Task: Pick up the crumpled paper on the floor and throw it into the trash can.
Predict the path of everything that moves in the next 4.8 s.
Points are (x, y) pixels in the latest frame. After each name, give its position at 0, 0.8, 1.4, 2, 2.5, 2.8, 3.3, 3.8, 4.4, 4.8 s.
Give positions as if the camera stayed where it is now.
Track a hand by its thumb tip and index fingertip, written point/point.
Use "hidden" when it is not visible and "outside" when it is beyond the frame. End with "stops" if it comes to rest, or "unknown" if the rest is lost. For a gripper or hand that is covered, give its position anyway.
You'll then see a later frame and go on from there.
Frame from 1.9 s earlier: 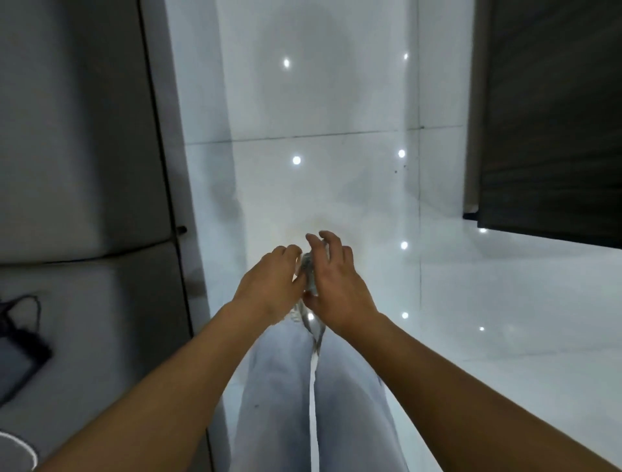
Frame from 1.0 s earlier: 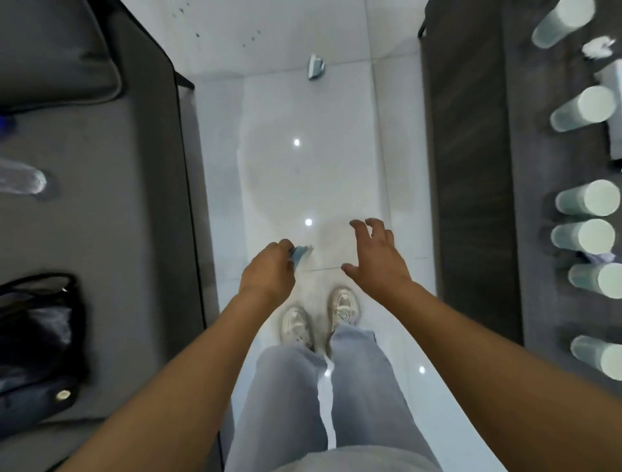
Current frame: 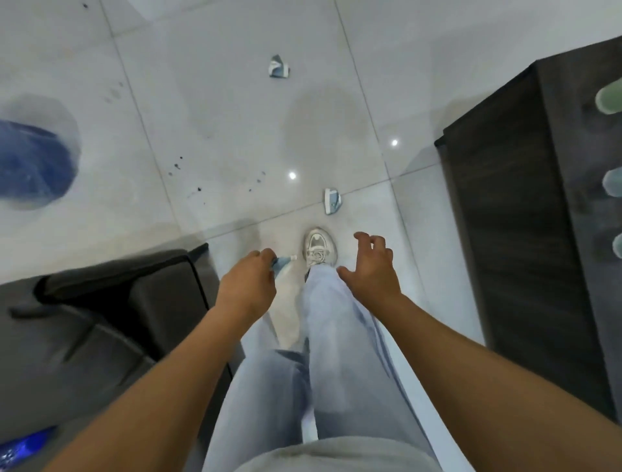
crumpled blue and white paper: (281, 264) (298, 169) (299, 151) outside outside outside outside outside hidden outside
crumpled blue and white paper: (332, 201) (331, 194) (326, 174) outside outside outside outside outside outside outside
left hand: (270, 264)/(272, 256) (293, 167)/(296, 165) (292, 146)/(296, 145) outside outside outside outside outside unknown
right hand: (339, 265)/(356, 233) (322, 198)/(337, 185) (327, 179)/(330, 164) outside outside outside outside unknown

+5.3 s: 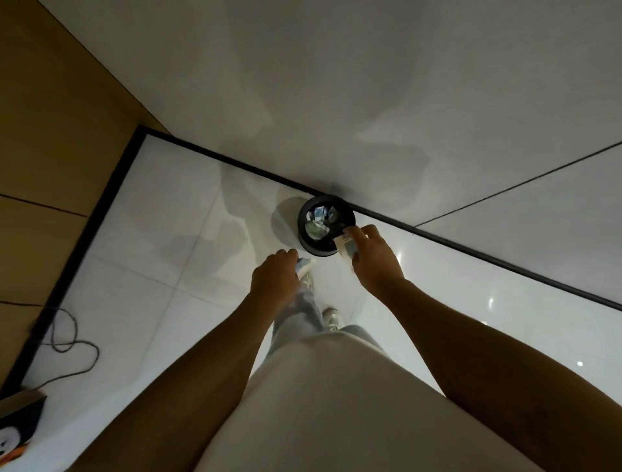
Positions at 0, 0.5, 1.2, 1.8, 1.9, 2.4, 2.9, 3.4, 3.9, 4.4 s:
crumpled blue and white paper: (303, 265) (298, 222) (329, 199) hidden hidden hidden hidden hidden hidden hidden
crumpled blue and white paper: (346, 246) (335, 204) hidden hidden hidden hidden hidden hidden hidden hidden
left hand: (297, 267)/(294, 256) (295, 222)/(290, 215) (329, 216)/(330, 204) (368, 260)/(371, 251) (377, 278)/(381, 268) outside outside outside outside outside
right hand: (357, 254)/(347, 227) (343, 212)/(337, 191) (357, 233)/(358, 213) (398, 284)/(412, 267) (399, 312)/(420, 299) outside outside outside outside outside

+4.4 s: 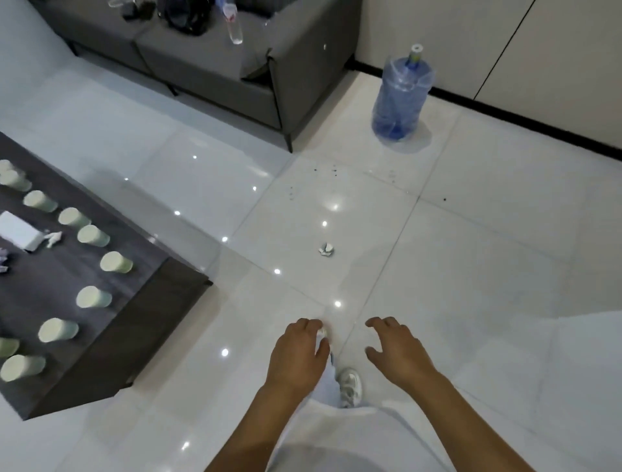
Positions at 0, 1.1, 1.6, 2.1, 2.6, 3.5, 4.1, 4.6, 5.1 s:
crumpled blue and white paper: (327, 250) (327, 250) (324, 249) (303, 238) (240, 203) (94, 190) (9, 219) (21, 239) (52, 245)
left hand: (326, 331)/(322, 315) (310, 219)/(308, 220) (302, 255)/(300, 256) (292, 237)/(291, 239) (240, 196)/(237, 198) (95, 184)/(85, 193) (6, 215)/(2, 220) (15, 237)/(11, 244) (44, 242)/(46, 251)
right hand: (365, 343)/(365, 317) (331, 219)/(331, 213) (324, 255)/(323, 242) (303, 243)/(298, 232) (246, 208)/(233, 198) (104, 163)/(81, 160) (13, 190)/(3, 193) (30, 224)/(23, 231) (60, 235)/(51, 245)

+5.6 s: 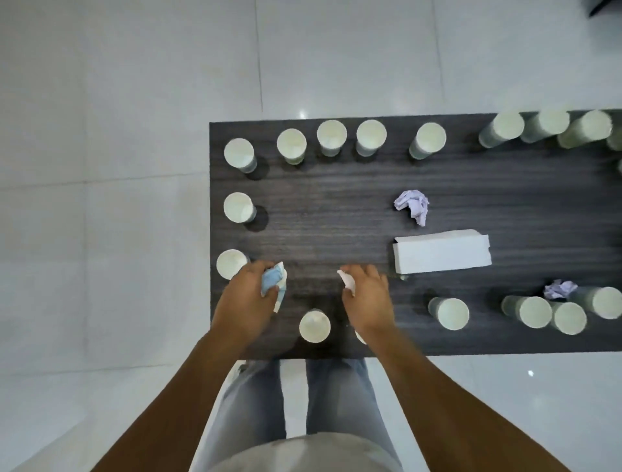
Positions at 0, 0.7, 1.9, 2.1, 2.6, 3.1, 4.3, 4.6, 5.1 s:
crumpled blue and white paper: (275, 282) outside outside outside outside outside outside outside hidden
small white paper scrap: (347, 281) outside outside outside outside outside hidden hidden hidden
left hand: (281, 282)/(274, 262) outside outside outside outside outside outside outside outside
right hand: (350, 285)/(342, 263) outside outside outside outside outside outside outside outside

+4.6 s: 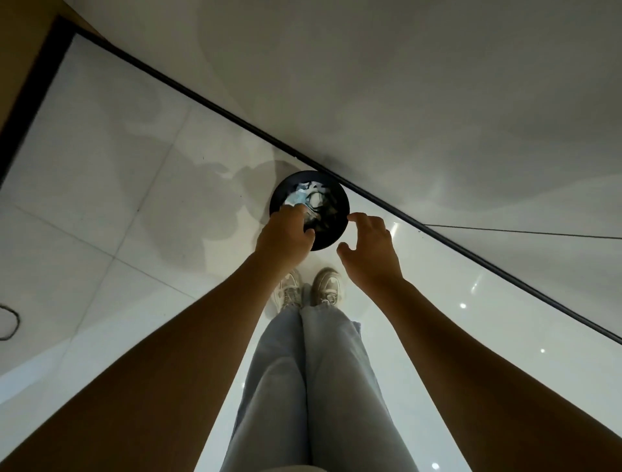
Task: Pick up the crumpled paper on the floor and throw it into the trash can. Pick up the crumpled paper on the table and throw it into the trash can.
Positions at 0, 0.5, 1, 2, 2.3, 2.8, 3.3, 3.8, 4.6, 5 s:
left hand: (311, 226)/(303, 205) (357, 325)/(364, 284) outside outside outside outside outside outside outside outside
right hand: (343, 242)/(350, 212) (388, 361)/(407, 305) outside outside outside outside outside outside outside outside

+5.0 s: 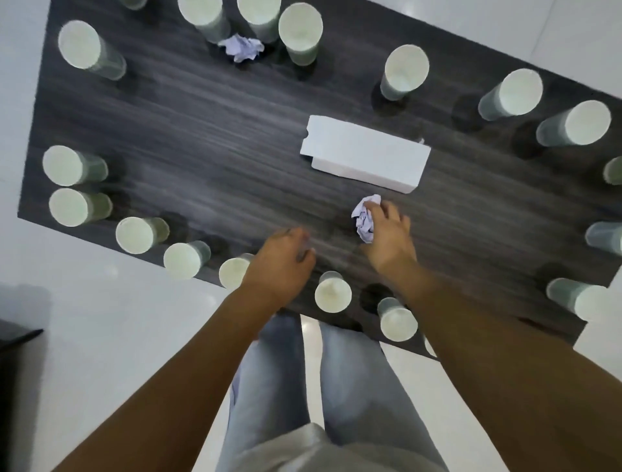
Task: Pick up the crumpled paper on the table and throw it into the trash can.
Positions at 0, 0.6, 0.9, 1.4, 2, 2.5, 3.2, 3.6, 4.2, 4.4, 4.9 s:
larger crumpled lilac paper: (366, 218) (290, 200) (244, 188) (176, 143) (183, 166) (190, 171) (199, 187) (188, 181) (265, 293) (361, 420) outside
smaller crumpled lilac paper: (241, 47) (241, 47) (241, 47) (241, 47) (232, 60) (255, 87) (249, 116) (249, 143) (289, 331) outside outside
left hand: (310, 246)/(306, 233) (284, 204)/(280, 185) (242, 194)/(237, 171) (166, 148)/(160, 126) (173, 167)/(166, 146) (183, 173)/(174, 153) (191, 188)/(183, 167) (178, 187)/(173, 166) (236, 319)/(251, 285) (335, 461)/(355, 422) outside
right hand: (368, 243)/(367, 204) (279, 220)/(288, 183) (232, 213)/(237, 163) (226, 115)/(229, 72) (227, 68)/(234, 47) (242, 108)/(242, 86) (241, 125)/(246, 93) (245, 168)/(241, 151) (281, 335)/(291, 307) outside/(391, 471) outside

